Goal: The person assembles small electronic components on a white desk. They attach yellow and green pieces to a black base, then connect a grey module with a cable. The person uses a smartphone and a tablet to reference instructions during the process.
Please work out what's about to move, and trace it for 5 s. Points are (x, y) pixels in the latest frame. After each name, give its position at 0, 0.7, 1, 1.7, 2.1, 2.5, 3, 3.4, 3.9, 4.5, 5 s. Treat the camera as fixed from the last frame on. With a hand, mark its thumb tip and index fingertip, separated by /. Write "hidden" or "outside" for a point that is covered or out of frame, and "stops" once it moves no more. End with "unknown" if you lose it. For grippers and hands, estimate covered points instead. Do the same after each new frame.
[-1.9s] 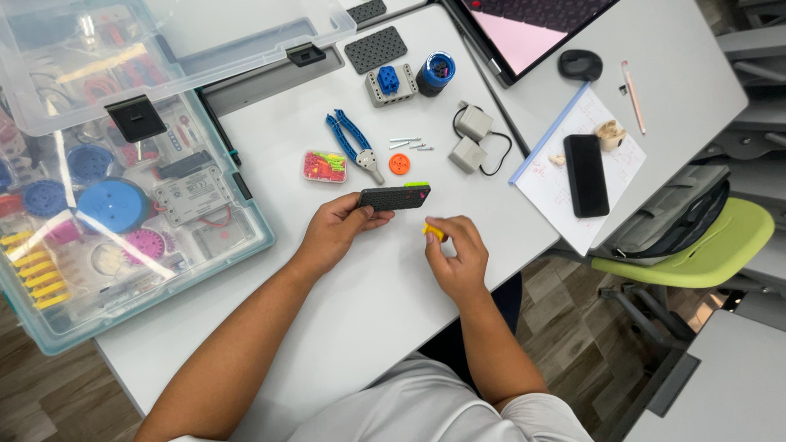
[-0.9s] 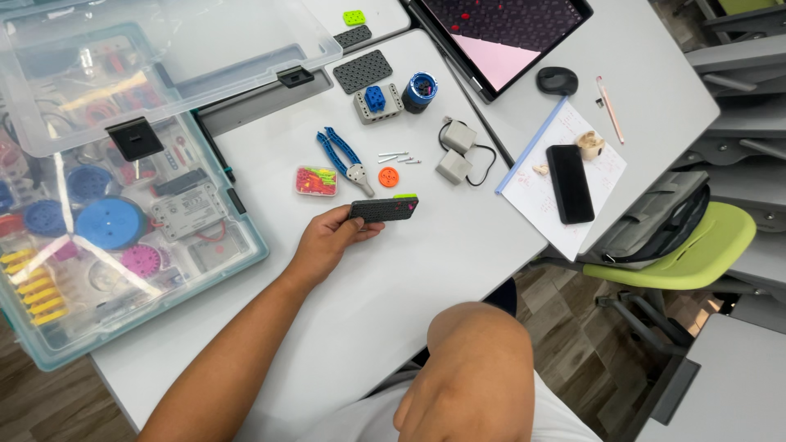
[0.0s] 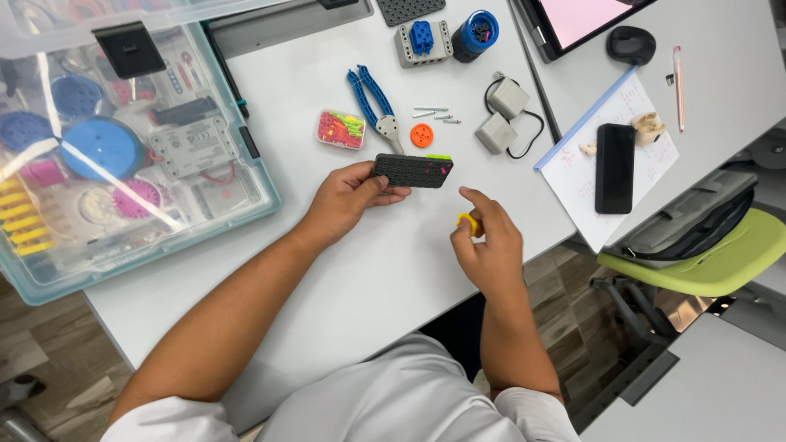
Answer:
black perforated plate with green piece: (413, 171) (408, 168) (406, 169) (403, 164) (403, 163) (402, 161) (406, 161) (401, 168) (401, 198) (430, 170) (423, 160)
small yellow connector piece: (468, 223) (440, 216) (433, 214) (419, 213) (416, 212) (415, 213) (421, 211) (438, 210) (429, 211) (456, 191) (525, 101)
left hand: (383, 177)/(401, 176) (380, 175)/(397, 171) (380, 174)/(396, 171) (377, 170)/(394, 169) (377, 170)/(394, 169) (377, 169)/(395, 167) (375, 173)/(398, 165) (382, 174)/(392, 173) (395, 213)/(400, 200) (392, 187)/(397, 169) (390, 176)/(395, 163)
right hand: (460, 219)/(461, 185) (436, 217)/(442, 172) (427, 216)/(432, 169) (414, 215)/(417, 165) (410, 215)/(419, 162) (408, 215)/(419, 161) (414, 214)/(428, 163) (434, 205)/(448, 173) (435, 207)/(434, 177) (467, 182)/(467, 171) (528, 105)/(532, 94)

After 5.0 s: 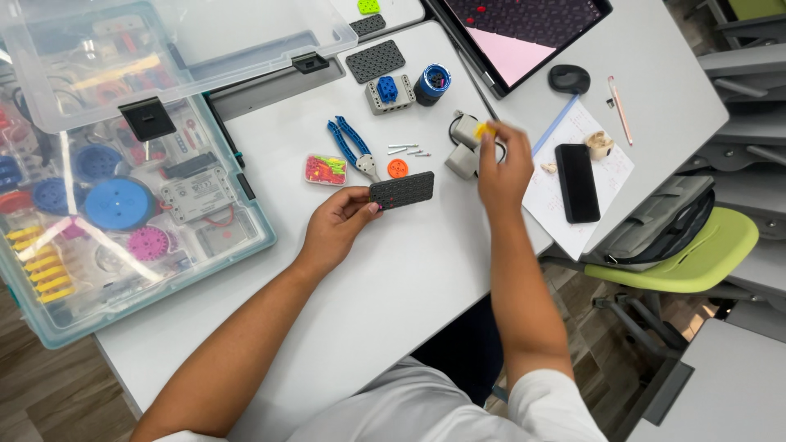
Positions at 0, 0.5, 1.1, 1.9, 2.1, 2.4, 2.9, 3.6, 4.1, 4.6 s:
black perforated plate with green piece: (402, 190) (410, 198) (407, 195) (444, 170) (443, 168) (443, 169) (442, 169) (444, 168) (445, 172) (445, 175)
small yellow connector piece: (484, 131) (535, 36) (502, 137) (479, 183) (491, 185) (489, 182) (487, 181) (474, 187) (476, 186) (487, 186)
left hand: (374, 208)/(378, 196) (378, 208)/(384, 199) (377, 207)/(382, 196) (412, 173)/(418, 157) (411, 175)/(417, 159) (413, 173)/(417, 161) stops
right hand: (487, 135)/(489, 125) (541, 22)/(535, 21) (506, 142)/(513, 127) (477, 189)/(489, 177) (492, 187)/(498, 178) (484, 188)/(494, 174) (495, 186)/(491, 184) (473, 193)/(479, 188) (474, 193)/(482, 187) (488, 191)/(493, 182)

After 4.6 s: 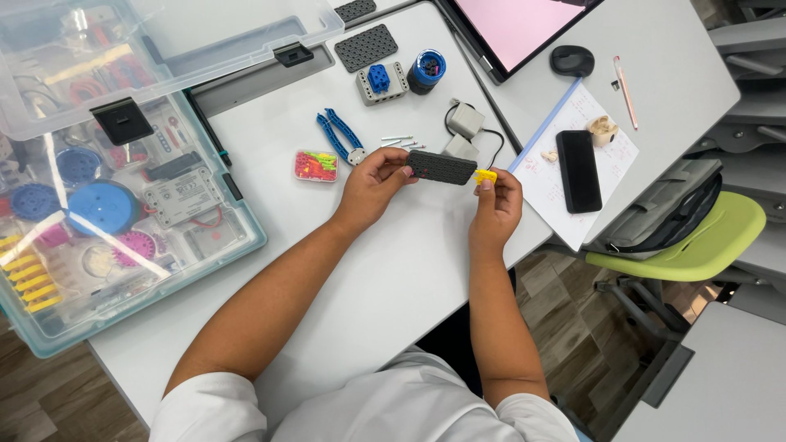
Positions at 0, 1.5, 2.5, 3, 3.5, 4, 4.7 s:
black perforated plate with green piece: (441, 167) (445, 181) (444, 184) (443, 184) (444, 184) (438, 184) (439, 197)
small yellow connector piece: (485, 177) hidden hidden hidden hidden (478, 174) (468, 186)
left hand: (408, 170)/(412, 158) (419, 174)/(423, 166) (416, 177)/(422, 169) (417, 175)/(422, 166) (416, 176)/(421, 168) (409, 177)/(412, 166) (410, 187)/(421, 177)
right hand: (486, 182)/(491, 173) (507, 78)/(513, 18) (519, 59)/(519, 52) (541, 61)/(526, 6) (536, 61)/(525, 17) (474, 176)/(479, 163) (476, 183)/(481, 168)

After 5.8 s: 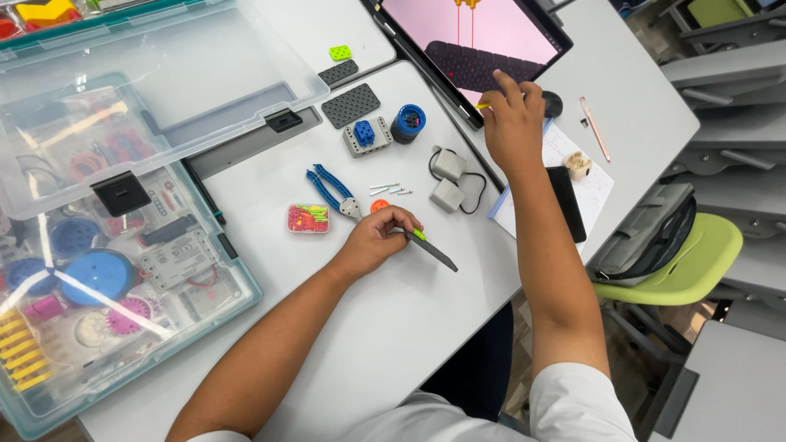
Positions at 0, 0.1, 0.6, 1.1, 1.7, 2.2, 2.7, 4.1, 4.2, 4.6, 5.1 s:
black perforated plate with green piece: (431, 249) (432, 249) (432, 246) (440, 237) (443, 240) (442, 245) (441, 247) (443, 235) stops
small yellow connector piece: (483, 107) (479, 105) (513, 83) (453, 219) (436, 223) hidden hidden hidden hidden hidden hidden
left hand: (403, 240)/(408, 232) (405, 240)/(410, 232) (408, 237)/(416, 226) (411, 228)/(420, 210) (418, 237)/(424, 213) (420, 237)/(428, 216) (420, 240)/(426, 217) (418, 231)/(422, 213) stops
right hand: (485, 109)/(483, 100) (477, 108)/(477, 98) (510, 85)/(511, 77) (457, 217)/(455, 207) (452, 223)/(448, 218) (447, 226)/(443, 221) (448, 229)/(446, 221) (453, 218)/(448, 214) stops

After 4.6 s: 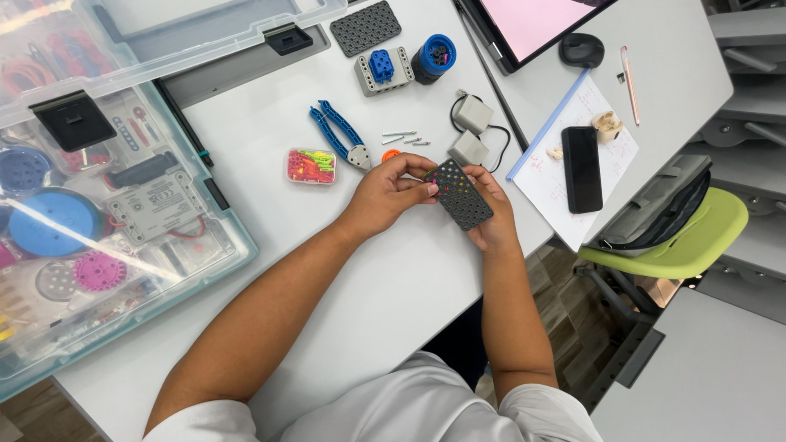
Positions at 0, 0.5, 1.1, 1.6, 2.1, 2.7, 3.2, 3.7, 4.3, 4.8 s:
black perforated plate with green piece: (459, 194) (459, 197) (457, 200) (457, 206) (456, 214) (457, 216) (458, 217) (459, 215) (460, 211) (460, 207)
left hand: (431, 186)/(436, 168) (431, 187)/(437, 168) (432, 189)/(436, 170) (434, 194)/(440, 175) (435, 202)/(446, 180) (437, 203)/(450, 181) (438, 204)/(452, 183) (439, 201)/(451, 180) (436, 199)/(450, 177) (434, 194)/(446, 172)

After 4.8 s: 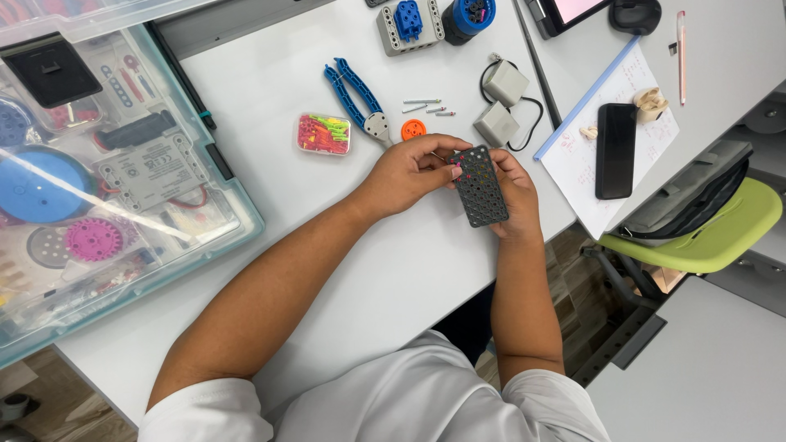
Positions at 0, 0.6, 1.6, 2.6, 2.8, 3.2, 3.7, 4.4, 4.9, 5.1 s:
black perforated plate with green piece: (480, 187) (480, 182) (476, 174) (472, 176) (460, 176) (459, 185) stops
small crumpled beige scrap: (588, 131) (588, 131) (588, 131) (588, 131) (588, 131) (588, 131) (588, 131) (667, 97) hidden hidden
left hand: (455, 171)/(469, 147) (454, 169)/(467, 145) (455, 166)/(459, 139) (453, 168)/(457, 144) (448, 184)/(455, 147) (438, 189)/(443, 170) (438, 184)/(438, 167) (438, 185)/(437, 172) stops
right hand: (491, 160)/(480, 158) (494, 161)/(484, 159) (504, 172)/(479, 154) (487, 178)/(470, 155) (466, 187)/(465, 154) (536, 169)/(555, 138) (642, 136)/(656, 116) (650, 98)/(659, 90) (641, 90)/(654, 93) (639, 92)/(651, 101)

